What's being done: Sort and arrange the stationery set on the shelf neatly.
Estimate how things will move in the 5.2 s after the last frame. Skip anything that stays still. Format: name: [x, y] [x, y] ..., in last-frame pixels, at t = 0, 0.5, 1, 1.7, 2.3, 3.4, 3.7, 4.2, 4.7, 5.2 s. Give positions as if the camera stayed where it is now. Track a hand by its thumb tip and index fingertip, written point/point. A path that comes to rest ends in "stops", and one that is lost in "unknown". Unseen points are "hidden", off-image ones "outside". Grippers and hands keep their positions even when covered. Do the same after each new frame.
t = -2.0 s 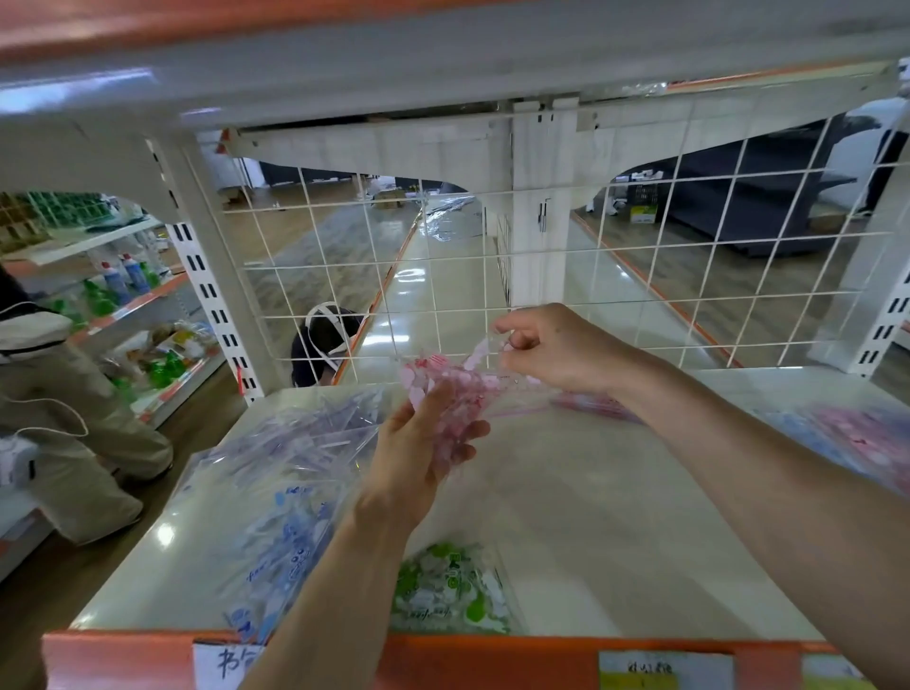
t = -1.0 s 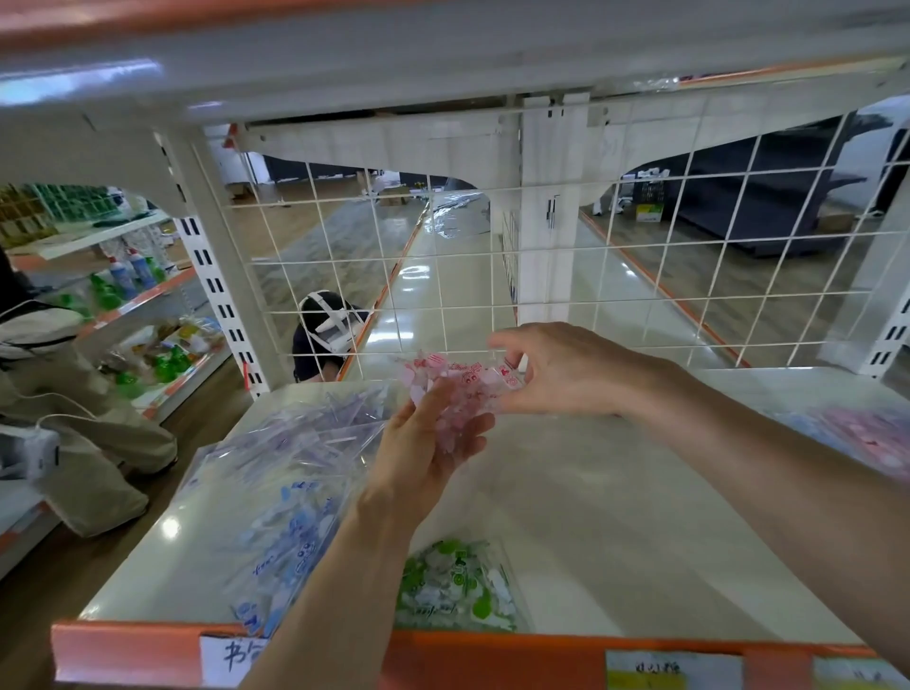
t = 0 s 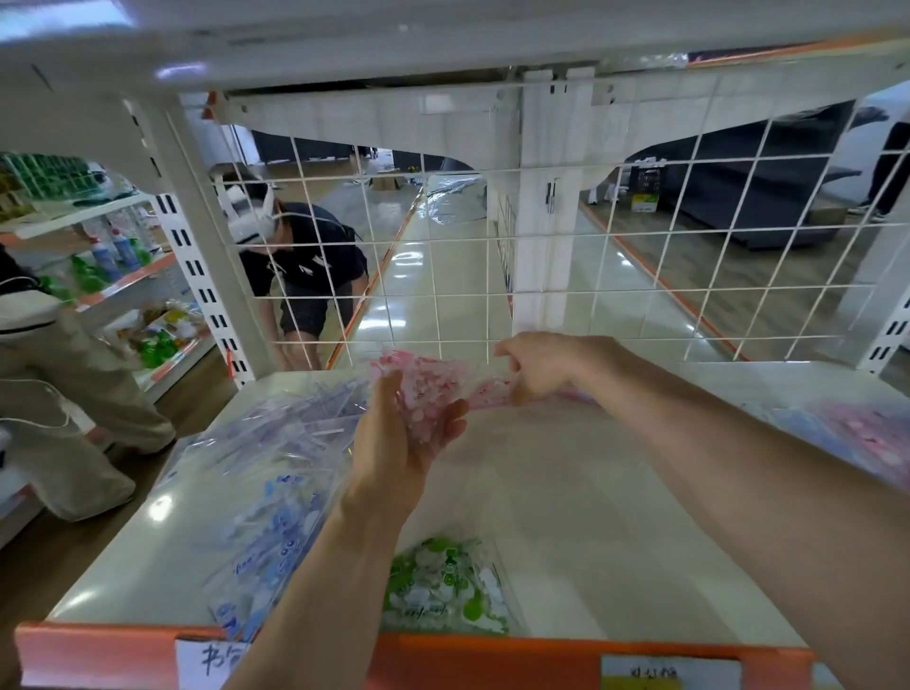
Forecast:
bunch of pink set squares: [424, 394] [421, 385] [424, 384] [436, 398] [392, 390] [435, 397] [437, 396] [440, 395] [424, 396] [403, 391]
pink set square 2: hidden [462, 371] [490, 305] [487, 382] [495, 363] hidden hidden hidden hidden hidden
pink set square 3: hidden hidden hidden hidden hidden [464, 361] [476, 334] [495, 362] [473, 370] [488, 387]
left hand: [403, 369]/[441, 370] [430, 374]/[442, 365] [427, 373]/[440, 364] [453, 385]/[460, 375] [405, 370]/[405, 377] [453, 377]/[468, 377] [439, 372]/[463, 374] [449, 378]/[470, 375] [434, 375]/[451, 375] [399, 368]/[416, 373]
right hand: [508, 395]/[492, 345] [480, 375]/[492, 373] [532, 295]/[528, 286] [477, 407]/[447, 352] [508, 386]/[504, 342] [483, 366]/[493, 373] [503, 332]/[498, 337] [505, 323]/[490, 332] [483, 390]/[476, 348] [500, 396]/[509, 380]

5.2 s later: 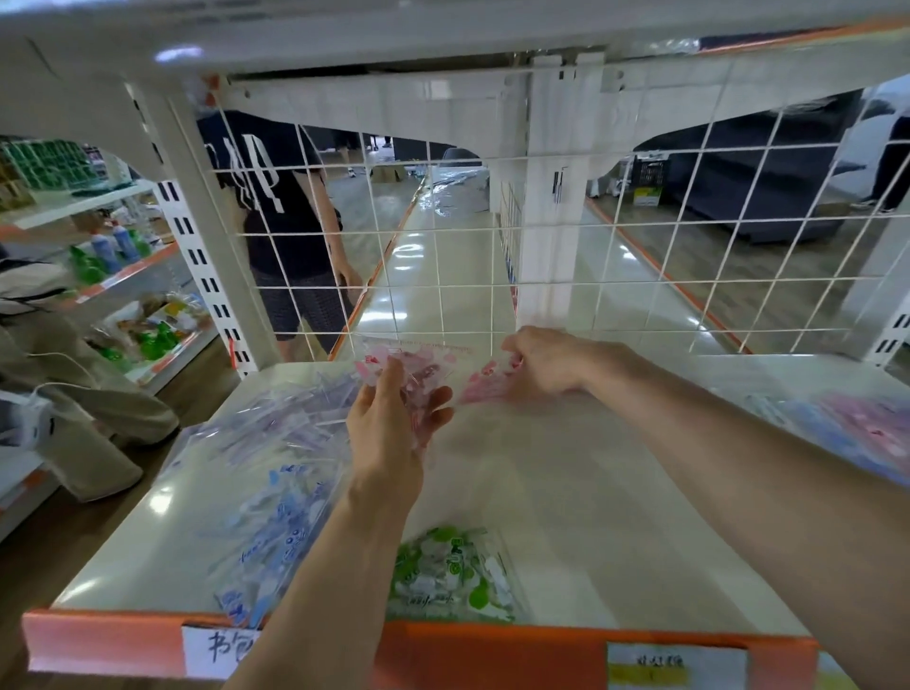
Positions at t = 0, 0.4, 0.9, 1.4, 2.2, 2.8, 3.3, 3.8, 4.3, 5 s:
bunch of pink set squares: [408, 381] [424, 381] [433, 387] [432, 400] [409, 389] [444, 388] [476, 408] [451, 392] [446, 397] [466, 399]
pink set square 4: hidden [457, 355] [489, 376] [479, 354] [500, 361] hidden hidden hidden hidden hidden
pink set square 5: hidden hidden hidden hidden hidden hidden [509, 385] [490, 365] [499, 361] [502, 370]
left hand: [404, 358]/[420, 363] [437, 358]/[453, 357] [446, 371]/[458, 365] [429, 363]/[456, 364] [416, 379]/[428, 374] [443, 363]/[461, 361] [485, 390]/[505, 384] [450, 372]/[464, 374] [456, 382]/[462, 381] [481, 398]/[492, 392]
right hand: [505, 388]/[513, 372] [488, 339]/[485, 348] [515, 366]/[501, 346] [518, 359]/[510, 381] [538, 369]/[541, 374] [487, 419]/[471, 417] [523, 380]/[523, 376] [537, 389]/[532, 390] [566, 367]/[568, 371] [551, 401]/[534, 360]

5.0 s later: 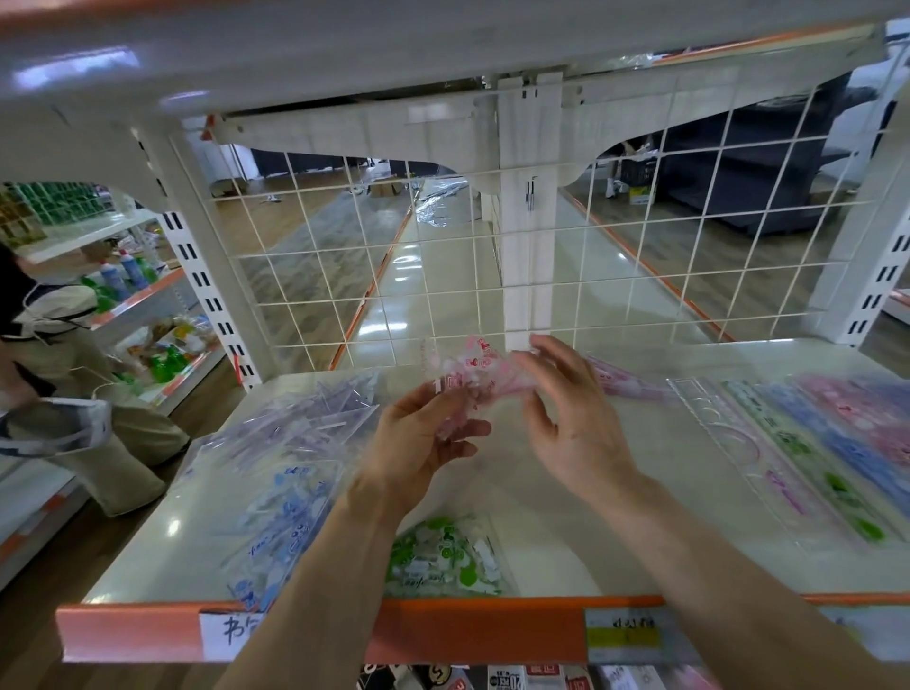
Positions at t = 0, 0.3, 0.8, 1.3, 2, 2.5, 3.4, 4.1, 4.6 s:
bunch of pink set squares: [452, 396] [447, 387] [395, 363] [435, 379] [438, 394] [445, 389] [458, 372] [471, 372] [466, 372]
pink set square 6: hidden hidden hidden [455, 348] [483, 370] [506, 367] hidden hidden hidden
left hand: [466, 394]/[476, 388] [452, 380]/[464, 379] [398, 363]/[413, 369] [433, 364]/[445, 365] [438, 371]/[458, 371] [436, 374]/[462, 373] [455, 383]/[469, 367] [435, 389]/[438, 376] [440, 386]/[438, 382]
right hand: [532, 394]/[514, 357] [511, 401]/[514, 376] [519, 354]/[530, 358] [489, 343]/[501, 366] [486, 335]/[468, 330] [538, 379]/[552, 378] [475, 314]/[472, 335] [486, 389]/[497, 363] [463, 387]/[479, 362]

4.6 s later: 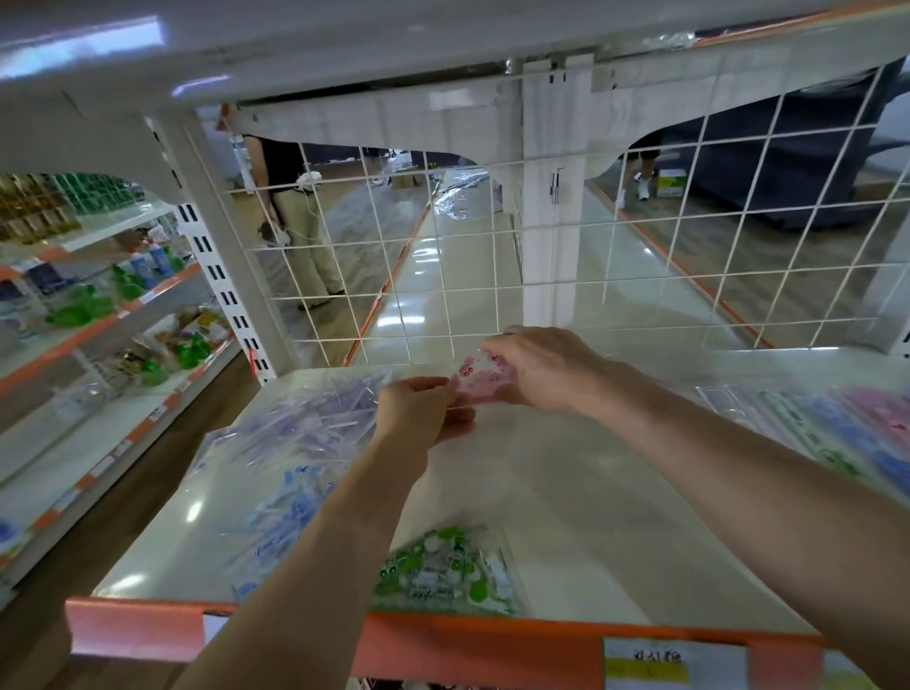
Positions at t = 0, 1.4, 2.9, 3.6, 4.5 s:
bunch of green set squares: [446, 573] [476, 558] [433, 399] [378, 391] [454, 399]
green set square 1: hidden hidden [543, 418] [507, 431] [510, 438]
left hand: [455, 388]/[453, 384] [478, 589]/[452, 545] [432, 406]/[443, 404] [397, 405]/[389, 401] [449, 417]/[457, 414]
right hand: [479, 390]/[496, 365] [458, 577]/[487, 543] [575, 408]/[570, 385] [533, 414]/[530, 413] [530, 373]/[523, 361]

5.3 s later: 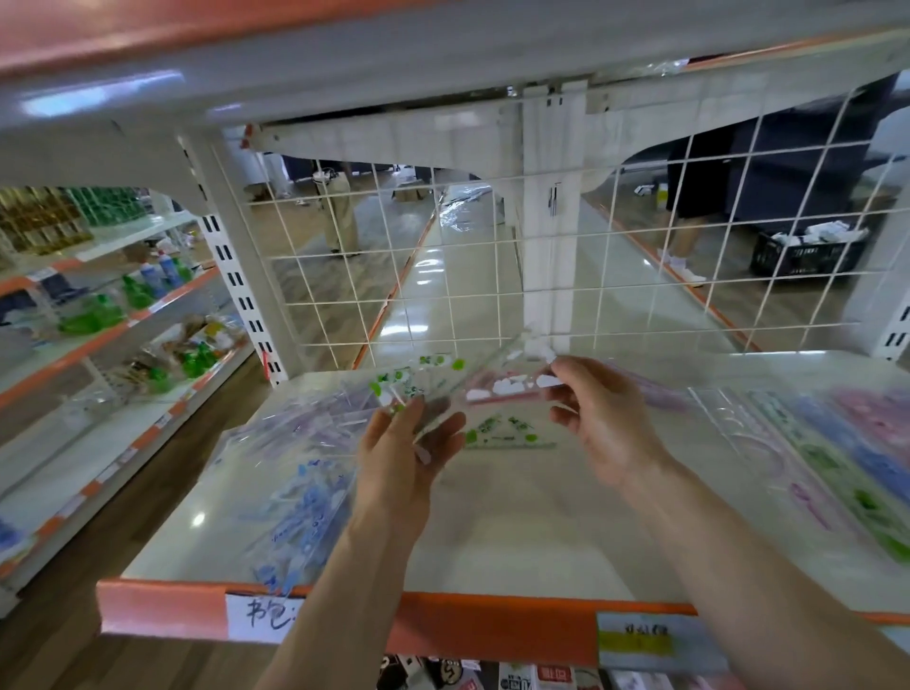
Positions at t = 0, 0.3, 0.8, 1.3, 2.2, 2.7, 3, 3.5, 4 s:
bunch of green set squares: [415, 390] [439, 391] [453, 396] [447, 395] [471, 396] [417, 394] [420, 395] [484, 415] [611, 418]
green set square 2: [509, 374] [514, 378] [492, 387] [587, 410] [595, 423] [600, 431] hidden hidden hidden
green set square 3: hidden hidden hidden hidden [508, 389] [528, 381] [500, 421] stops
left hand: [424, 400]/[431, 398] [441, 404]/[459, 396] [449, 399]/[468, 391] [436, 396]/[461, 395] [464, 398]/[480, 401] [424, 393]/[434, 393] [425, 395]/[438, 396] [489, 412]/[495, 410] [475, 416]/[492, 409]
right hand: [549, 360]/[544, 365] [523, 372]/[531, 372] [510, 419]/[491, 388] [637, 414]/[618, 393] [540, 404]/[533, 405] [574, 389]/[563, 387] [532, 415]/[526, 427] [500, 436]/[508, 389] [663, 426]/[652, 418]

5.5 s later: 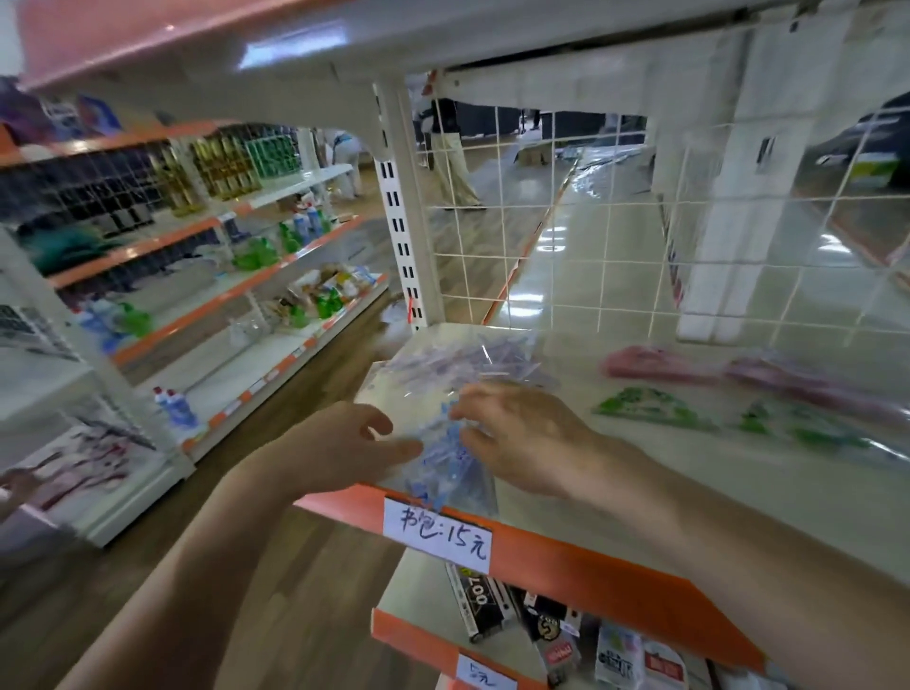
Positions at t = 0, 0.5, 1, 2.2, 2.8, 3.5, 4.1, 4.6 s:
bunch of blue set squares: [445, 462] [483, 480] [537, 496] [578, 520] [585, 515] [585, 472] [569, 432] [593, 379]
clear bluish set square: hidden hidden hidden hidden hidden hidden [598, 507] [680, 424]
left hand: [421, 442]/[398, 433] [507, 472]/[466, 439] [541, 517]/[532, 459] [596, 525]/[562, 496] [596, 523]/[576, 486] [572, 484]/[575, 471] [576, 426]/[579, 426] [596, 378]/[608, 372]
right hand: [458, 415]/[444, 405] [501, 495]/[504, 457] [530, 499]/[514, 426] [586, 510]/[584, 436] [590, 524]/[584, 496] [575, 468]/[569, 388] [589, 515]/[631, 523] [682, 431]/[672, 434]

